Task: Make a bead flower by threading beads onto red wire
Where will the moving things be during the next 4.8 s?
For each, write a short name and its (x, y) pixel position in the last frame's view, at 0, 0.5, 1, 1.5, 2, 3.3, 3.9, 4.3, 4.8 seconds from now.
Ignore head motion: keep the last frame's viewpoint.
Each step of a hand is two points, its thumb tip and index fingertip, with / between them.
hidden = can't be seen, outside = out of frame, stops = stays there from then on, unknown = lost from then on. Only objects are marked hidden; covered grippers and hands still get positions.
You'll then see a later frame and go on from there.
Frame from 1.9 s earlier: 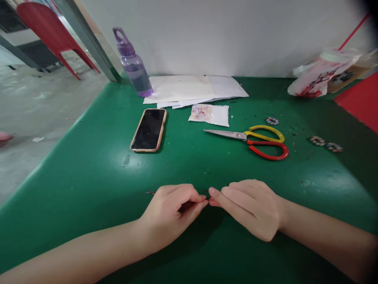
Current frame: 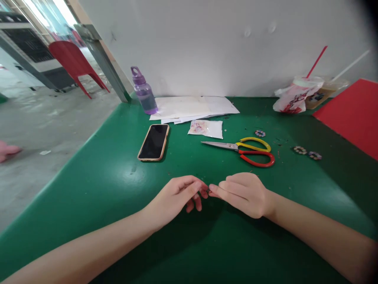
thin red wire: (209, 192) (215, 176) (213, 175) (210, 177) (228, 147) (232, 151) (216, 175) (217, 170) (215, 162)
left hand: (202, 182)/(207, 194) (215, 177)/(215, 182) (210, 176)/(210, 182) (205, 182)/(206, 188) (207, 172)/(205, 182) (209, 181)/(208, 185) (213, 180)/(212, 185) (215, 171)/(212, 178) (211, 164)/(209, 171)
right hand: (219, 193)/(214, 190) (222, 181)/(217, 174) (222, 181)/(217, 176) (218, 180)/(212, 177) (218, 169)/(212, 175) (218, 175)/(213, 175) (221, 176)/(218, 178) (224, 170)/(219, 171) (221, 164)/(218, 164)

